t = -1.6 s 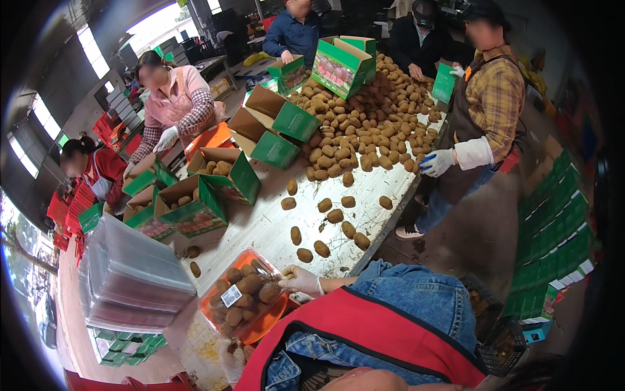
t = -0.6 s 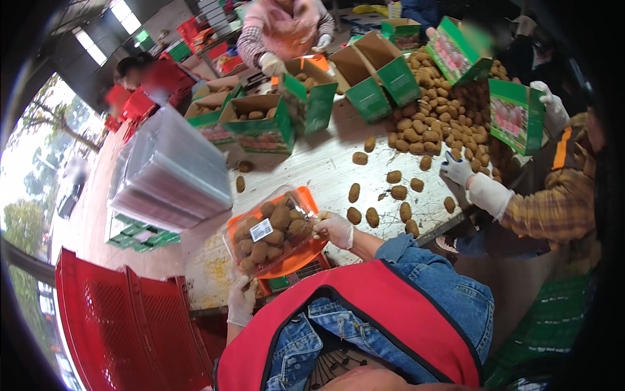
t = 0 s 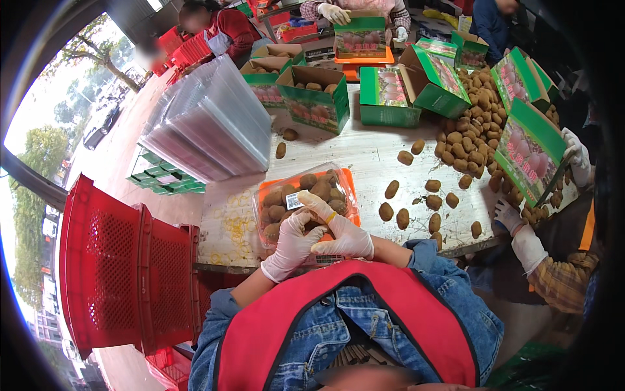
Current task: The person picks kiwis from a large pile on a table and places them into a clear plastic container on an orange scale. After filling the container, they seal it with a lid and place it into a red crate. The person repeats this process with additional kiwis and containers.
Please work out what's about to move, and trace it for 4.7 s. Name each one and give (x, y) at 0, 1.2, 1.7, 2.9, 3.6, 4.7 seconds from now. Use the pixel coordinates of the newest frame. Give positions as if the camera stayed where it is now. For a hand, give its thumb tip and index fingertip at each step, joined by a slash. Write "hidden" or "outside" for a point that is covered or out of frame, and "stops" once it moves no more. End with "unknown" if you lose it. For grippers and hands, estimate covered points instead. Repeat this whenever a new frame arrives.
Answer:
clear plastic container of kiwis: (301, 205) (302, 208) (304, 210) (304, 210) (311, 224) (140, 221)
yellow rubber band: (317, 223) (317, 197) (312, 197) (312, 197) (322, 215) (121, 209)
left hand: (325, 228)/(328, 221) (311, 175)/(314, 186) (299, 156)/(302, 153) (216, 189)/(228, 182) (264, 234)/(266, 229) (142, 260)/(120, 235)
right hand: (311, 254)/(299, 198) (344, 211)/(354, 202) (328, 234)/(327, 190) (293, 150)/(286, 149) (349, 193)/(342, 184) (207, 215)/(191, 206)

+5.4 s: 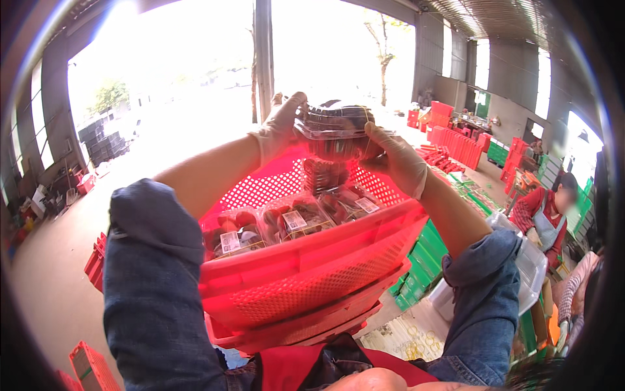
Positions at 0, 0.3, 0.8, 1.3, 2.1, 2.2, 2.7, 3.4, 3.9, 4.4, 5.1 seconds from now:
clear plastic container of kiwis: (335, 130) (274, 146) (269, 176) hidden hidden hidden hidden hidden hidden hidden hidden
open green cardboard box: (533, 373) (533, 373) (533, 373) (533, 373) (533, 373) (533, 373) (533, 373) (538, 362) stops
left hand: (304, 86)/(310, 95) (243, 114)/(265, 129) (260, 166)/(234, 162) (286, 168)/(288, 137) (481, 247)/(506, 236) (484, 326)/(503, 320) unknown
right hand: (369, 120)/(362, 139) (301, 128)/(310, 159) (302, 124)/(301, 105) (311, 194)/(313, 177) (421, 387)/(427, 379) outside unknown

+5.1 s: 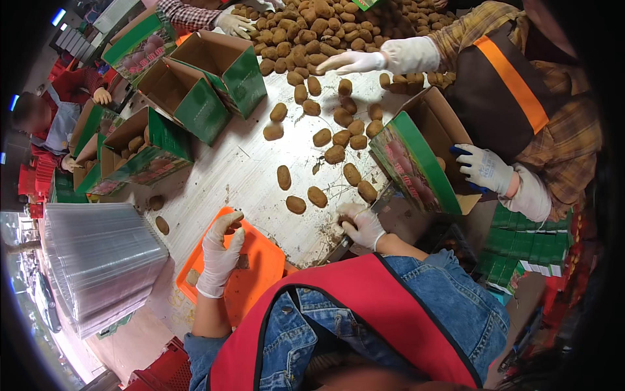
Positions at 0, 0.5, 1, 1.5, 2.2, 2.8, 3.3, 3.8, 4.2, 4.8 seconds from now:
brown kiwi: hidden hidden hidden hidden (281, 142) (309, 130) (370, 220) (417, 273) (460, 288) hidden
left hand: (241, 230)/(240, 215) (247, 207)/(241, 188) (231, 156)/(214, 147) (286, 195)/(289, 175) (287, 143)/(284, 139) (296, 115)/(311, 129) (316, 182)/(323, 157) (317, 179)/(323, 155) (320, 179)/(324, 156) (334, 187)/(334, 164)
right hand: (346, 226)/(339, 212) (343, 195)/(342, 177) (370, 158)/(381, 136) (328, 187)/(324, 162) (302, 155)/(294, 144) (313, 140)/(313, 116) (367, 223)/(363, 211) (419, 267)/(416, 268) (457, 283)/(455, 286) (463, 257)/(462, 252)

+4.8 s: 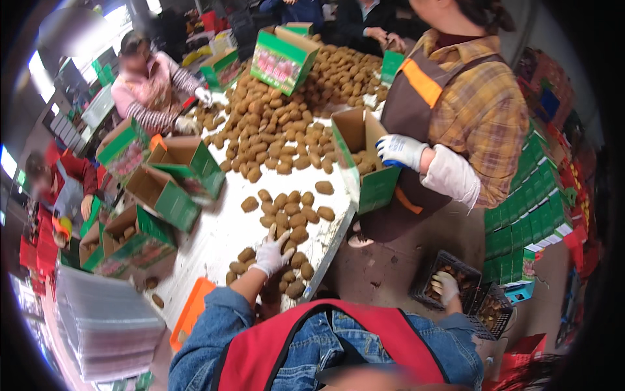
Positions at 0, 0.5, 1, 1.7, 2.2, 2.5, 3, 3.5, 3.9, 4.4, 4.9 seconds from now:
handful of brown kiwis: hidden hidden hidden hidden hidden (312, 236) (304, 255) (329, 255) (335, 219) (326, 230) (280, 231)
left hand: (292, 252)/(288, 233) (251, 223)/(248, 215) (290, 236)/(287, 216) (293, 241)/(292, 222) (293, 242)/(292, 226) (274, 233)/(279, 227) (296, 242)/(299, 236) (297, 228)/(297, 212) (275, 221)/(274, 207) (254, 211)/(248, 202) (269, 227)/(260, 218)
right hand: (443, 277)/(442, 273) (328, 241)/(326, 232) (313, 230)/(309, 213) (311, 233)/(308, 214) (312, 231)/(307, 214) (314, 239)/(308, 226) (303, 250)/(294, 240) (343, 245)/(322, 239) (328, 230)/(331, 219) (326, 242)/(323, 229) (301, 217)/(280, 219)

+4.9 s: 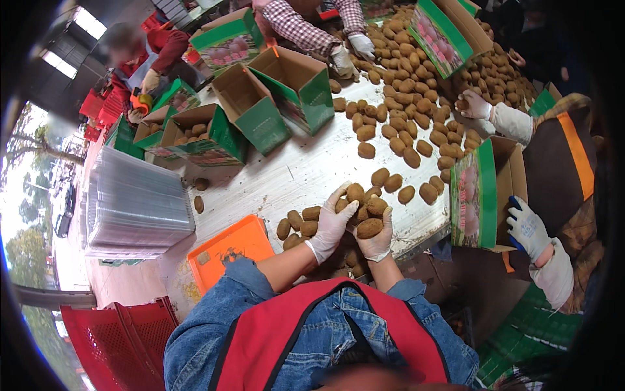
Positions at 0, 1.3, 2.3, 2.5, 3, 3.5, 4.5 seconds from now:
left hand: (356, 202)/(351, 185) (258, 114)/(256, 103) (235, 227)/(229, 208) (251, 238)/(244, 217) (336, 228)/(334, 211) (346, 241)/(352, 225) (393, 173)/(395, 159)
right hand: (392, 209)/(370, 196) (320, 145)/(319, 141) (394, 287)/(396, 278) (386, 273)/(388, 264) (368, 256)/(369, 231) (372, 257)/(370, 238) (396, 184)/(401, 163)

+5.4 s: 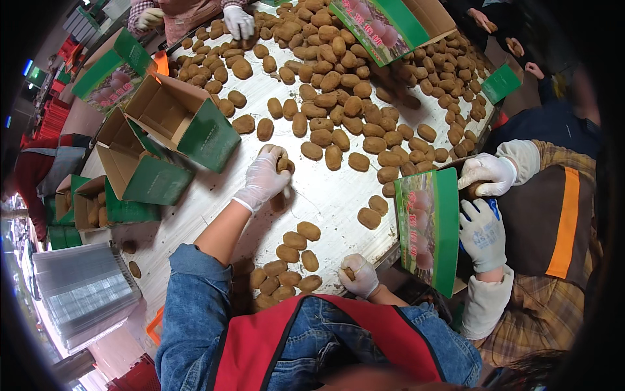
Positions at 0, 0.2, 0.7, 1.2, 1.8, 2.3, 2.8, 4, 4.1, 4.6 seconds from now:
handful of brown kiwis: (349, 274) (348, 273) (348, 274) (361, 256) (357, 267) (365, 259) (368, 259) (154, 98) (159, 120) (159, 120)
left hand: (291, 171)/(285, 160) (345, 163)/(343, 157) (363, 223)/(366, 209) (359, 240)/(370, 215) (368, 253)/(382, 224) (370, 153)/(377, 138) (386, 179)/(386, 154) (148, 80)/(131, 81) (155, 80)/(137, 78) (292, 127)/(281, 102)
right hand: (342, 271)/(344, 267) (340, 270)/(343, 267) (340, 270)/(342, 266) (357, 255)/(361, 237) (378, 261)/(350, 243) (391, 258)/(366, 237) (398, 248)/(368, 232) (185, 79)/(195, 61) (212, 76)/(218, 58) (324, 145)/(336, 120)

